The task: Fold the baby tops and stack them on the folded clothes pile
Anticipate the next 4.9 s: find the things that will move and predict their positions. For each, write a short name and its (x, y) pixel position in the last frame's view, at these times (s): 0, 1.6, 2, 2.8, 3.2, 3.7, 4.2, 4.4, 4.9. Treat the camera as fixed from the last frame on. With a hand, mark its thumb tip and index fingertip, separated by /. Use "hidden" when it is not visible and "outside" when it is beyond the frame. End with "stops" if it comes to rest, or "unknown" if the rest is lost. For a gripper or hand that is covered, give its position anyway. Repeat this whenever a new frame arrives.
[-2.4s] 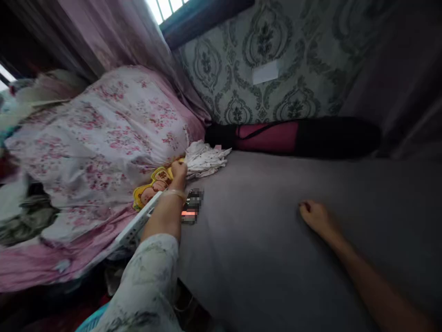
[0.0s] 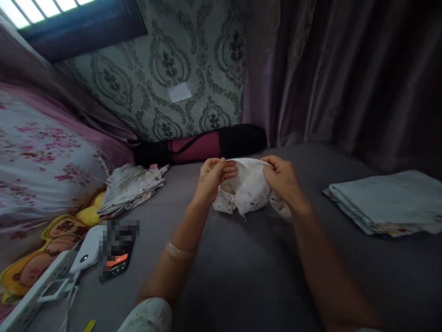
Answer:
white baby top with hippo print: (247, 186) (223, 196) (212, 195) (230, 182) (227, 169) (229, 181) (234, 239) (235, 231) (232, 210)
left hand: (228, 157)/(222, 161) (182, 175)/(183, 173) (178, 169)/(176, 173) (195, 162)/(196, 162) (196, 150)/(198, 153) (183, 163)/(187, 160) (196, 192)/(197, 196) (206, 193)/(207, 196) (209, 181)/(209, 184)
right hand: (266, 169)/(256, 166) (248, 165)/(246, 163) (237, 149)/(241, 159) (252, 149)/(254, 154) (253, 137)/(254, 145) (263, 149)/(260, 150) (246, 185)/(247, 190) (246, 190)/(247, 193) (242, 178)/(246, 180)

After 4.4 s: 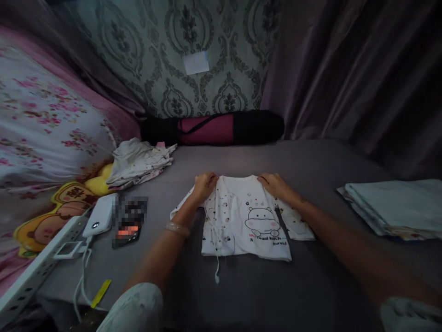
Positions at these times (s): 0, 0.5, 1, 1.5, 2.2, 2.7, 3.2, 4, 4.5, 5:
white baby top with hippo print: (243, 217) (240, 196) (239, 188) (239, 185) stops
left hand: (217, 177)/(217, 180) (220, 165)/(219, 168) (221, 163)/(221, 158) (209, 166)/(207, 161) (198, 180)/(189, 179) (191, 176)/(190, 176) (174, 176)/(173, 171) (192, 166)/(191, 163) (213, 171)/(212, 165) (227, 184)/(230, 184)
right hand: (259, 178)/(259, 182) (255, 167)/(257, 169) (254, 163)/(254, 162) (277, 163)/(275, 166) (293, 178)/(292, 178) (304, 179)/(308, 174) (288, 178)/(287, 175) (259, 172)/(262, 166) (260, 171)/(262, 165) (232, 197)/(232, 194)

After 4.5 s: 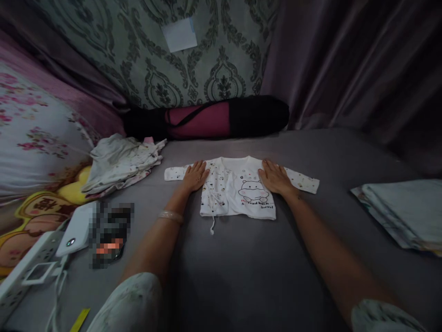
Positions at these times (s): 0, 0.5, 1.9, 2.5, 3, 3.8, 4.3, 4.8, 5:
left hand: (207, 171)/(206, 164) (222, 189)/(226, 187) (238, 202)/(238, 199) (234, 204)/(232, 205) (206, 202)/(206, 197) (203, 203)/(206, 199) (221, 207)/(226, 205) (230, 199)/(225, 204) (227, 200)/(225, 204)
right hand: (260, 170)/(263, 163) (228, 204)/(228, 200) (233, 188)/(230, 188) (234, 172)/(231, 174) (228, 173)/(229, 172) (225, 181)/(230, 179) (229, 192)/(227, 194) (235, 167)/(235, 166) (235, 168)/(235, 168)

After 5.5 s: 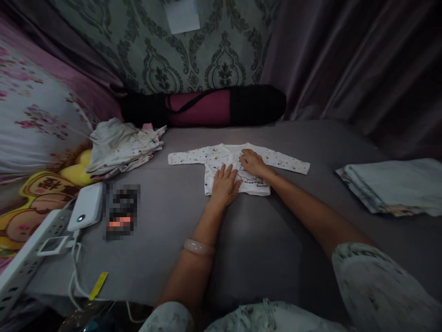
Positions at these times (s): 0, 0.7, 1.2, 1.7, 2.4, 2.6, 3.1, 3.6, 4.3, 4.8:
left hand: (240, 181)/(237, 171) (232, 191)/(230, 178) (227, 174)/(226, 166) (232, 176)/(221, 167) (234, 177)/(220, 167) (234, 177)/(219, 167) (233, 177)/(219, 168) (227, 177)/(221, 169) (242, 175)/(242, 172) (259, 161)/(262, 154)
right hand: (241, 158)/(241, 152) (250, 197)/(244, 180) (259, 182)/(249, 178) (224, 162)/(224, 154) (211, 152)/(213, 145) (207, 155)/(208, 148) (238, 147)/(248, 142) (232, 164)/(237, 154) (290, 158)/(291, 159) (297, 161)/(302, 160)

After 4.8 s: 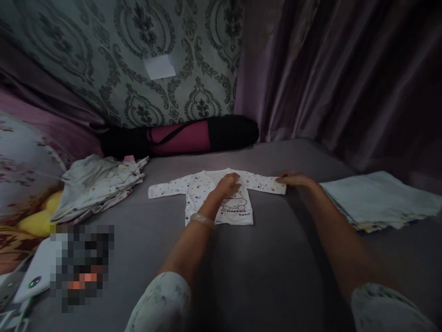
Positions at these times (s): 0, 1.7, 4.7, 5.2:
left hand: (239, 185)/(241, 178) (215, 183)/(214, 173) unknown
right hand: (275, 181)/(278, 181) (248, 165)/(245, 163) (197, 183)/(198, 178) (188, 186)/(190, 177)

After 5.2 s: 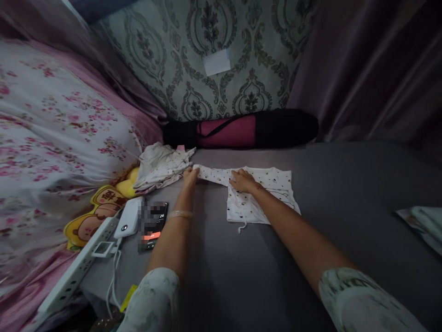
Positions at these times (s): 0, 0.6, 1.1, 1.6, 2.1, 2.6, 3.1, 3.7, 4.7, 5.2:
right hand: (230, 181)/(232, 172) (229, 177)/(230, 174) (260, 160)/(253, 167) (264, 176)/(263, 176) (268, 176)/(264, 173) (252, 184)/(250, 175) (257, 182)/(256, 174) (265, 180)/(273, 170) (265, 179)/(265, 171) (267, 187)/(263, 177)

